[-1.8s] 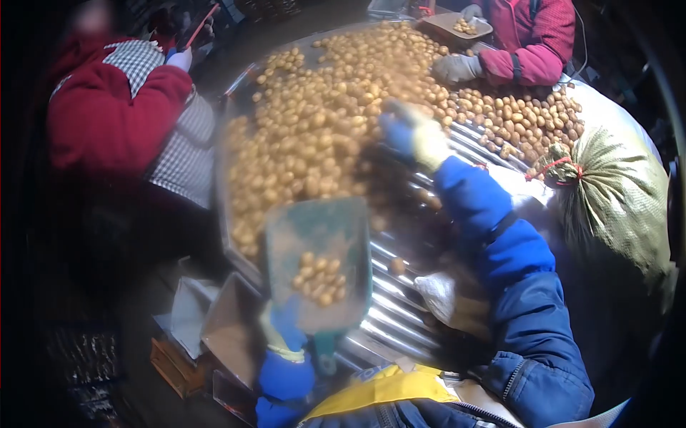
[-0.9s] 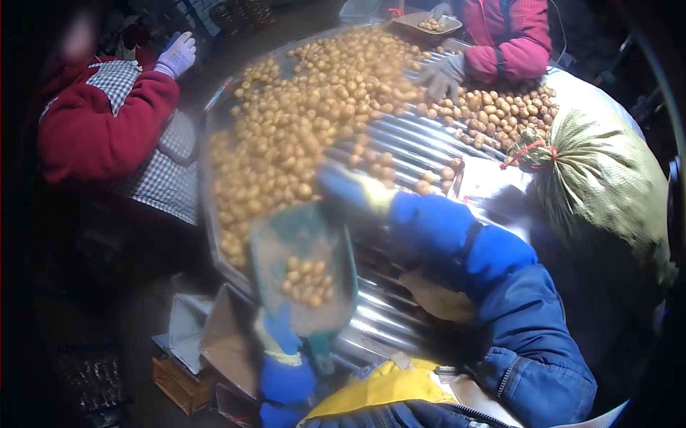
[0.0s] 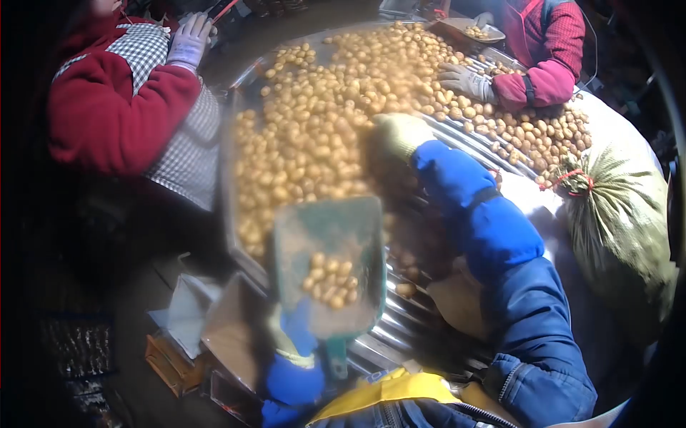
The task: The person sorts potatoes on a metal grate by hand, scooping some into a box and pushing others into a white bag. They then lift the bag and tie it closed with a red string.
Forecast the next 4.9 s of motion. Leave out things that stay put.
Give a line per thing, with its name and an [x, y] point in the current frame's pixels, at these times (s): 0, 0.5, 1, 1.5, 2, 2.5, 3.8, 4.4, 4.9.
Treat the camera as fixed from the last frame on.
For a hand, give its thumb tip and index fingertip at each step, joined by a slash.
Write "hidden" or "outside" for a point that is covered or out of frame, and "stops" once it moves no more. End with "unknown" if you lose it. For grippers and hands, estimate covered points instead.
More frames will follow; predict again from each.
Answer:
green plastic scoop: [329, 267] [330, 269] [335, 261] [321, 294] hidden hidden [182, 364] stops
scoopful of small potatoes: [330, 280] [331, 280] [332, 274] [315, 295] hidden hidden [195, 375] [195, 357] hidden
left hand: [304, 301]/[302, 290] [305, 301]/[303, 289] [306, 287]/[308, 285] [297, 303]/[298, 293] [298, 342]/[302, 328] [285, 343]/[295, 330] [199, 401]/[196, 396] [183, 390]/[178, 386] [183, 388]/[176, 382]
right hand: [380, 133]/[382, 130] [393, 150]/[401, 146] [414, 174]/[388, 159] [226, 309]/[218, 290] [216, 377]/[208, 368] [222, 404]/[211, 381] [374, 386]/[345, 364] [357, 396]/[329, 374] [370, 392]/[342, 370]

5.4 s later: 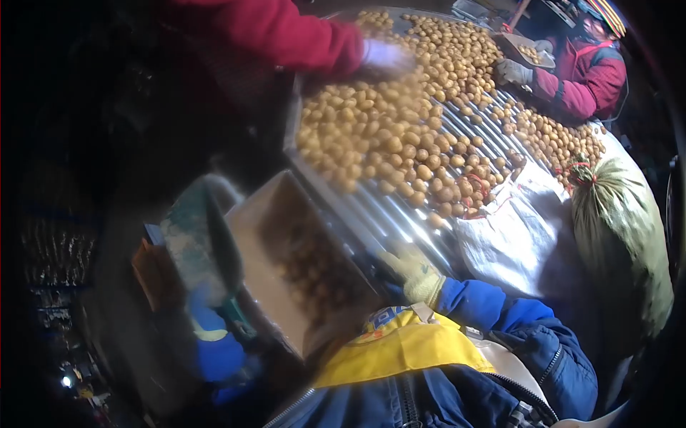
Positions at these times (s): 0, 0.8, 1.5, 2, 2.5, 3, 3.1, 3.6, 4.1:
green plastic scoop: [202, 242] [374, 169] [583, 404] [625, 372] hidden hidden hidden hidden hidden
green woven sack: [622, 241] [622, 241] [622, 241] [622, 241] [622, 241] [622, 241] [622, 241] [622, 241] [606, 227]
left hand: [204, 287]/[203, 275] [356, 239]/[350, 219] [450, 227]/[448, 215] [435, 218]/[431, 205] [443, 223]/[438, 213] [444, 224]/[440, 215] [440, 223]/[435, 213] [456, 216]/[454, 206] [567, 167]/[577, 149]
right hand: [390, 281]/[373, 249] [409, 308]/[400, 270] [573, 381]/[569, 374] [614, 377]/[610, 369] [630, 356]/[631, 361] [593, 304]/[602, 285] [591, 293]/[600, 272] [622, 219]/[632, 199] [630, 213]/[639, 197]

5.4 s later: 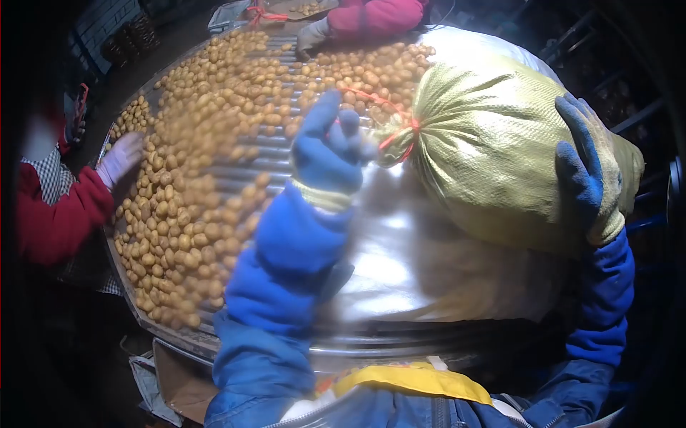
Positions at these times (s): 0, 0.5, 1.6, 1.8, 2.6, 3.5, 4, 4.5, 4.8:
red string: [409, 122] [400, 133] [409, 133] [408, 133] [402, 136] [407, 135] [421, 133] [411, 136] [403, 137]
left hand: [344, 117]/[338, 97] [334, 150]/[342, 131] [388, 128]/[405, 147] [386, 130]/[404, 151] [369, 152]/[376, 155] [363, 155]/[374, 154] [389, 124]/[363, 104] [413, 186]/[406, 179] [406, 198]/[402, 195]

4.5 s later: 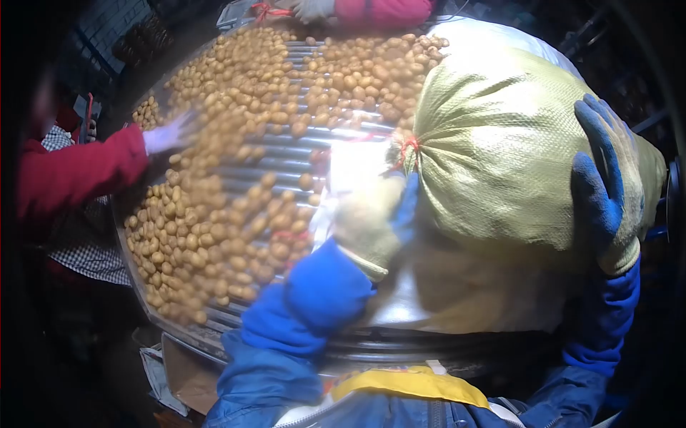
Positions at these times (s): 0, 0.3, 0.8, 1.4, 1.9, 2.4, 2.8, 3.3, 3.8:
green woven sack: [525, 155] [516, 156] [508, 153] [498, 140] [490, 136] [487, 140] [496, 150] [479, 152] [499, 152]
red string: [409, 144] [406, 145] [394, 138] [412, 143] [411, 141] [412, 139] [401, 134] [410, 135] [415, 137]
left hand: [413, 196]/[407, 188] [407, 209]/[403, 205] [338, 122]/[338, 120] [402, 155]/[407, 153] [391, 154]/[393, 133] [376, 158]/[385, 132] [369, 118]/[361, 103] [380, 137]/[389, 128] [371, 110]/[391, 107]
right hand: [581, 158]/[585, 111] [579, 154]/[582, 110] [581, 153]/[583, 107] [577, 153]/[583, 106] [581, 152]/[581, 103] [581, 151]/[581, 103] [590, 153]/[585, 107] [592, 150]/[583, 105] [595, 146]/[584, 103]

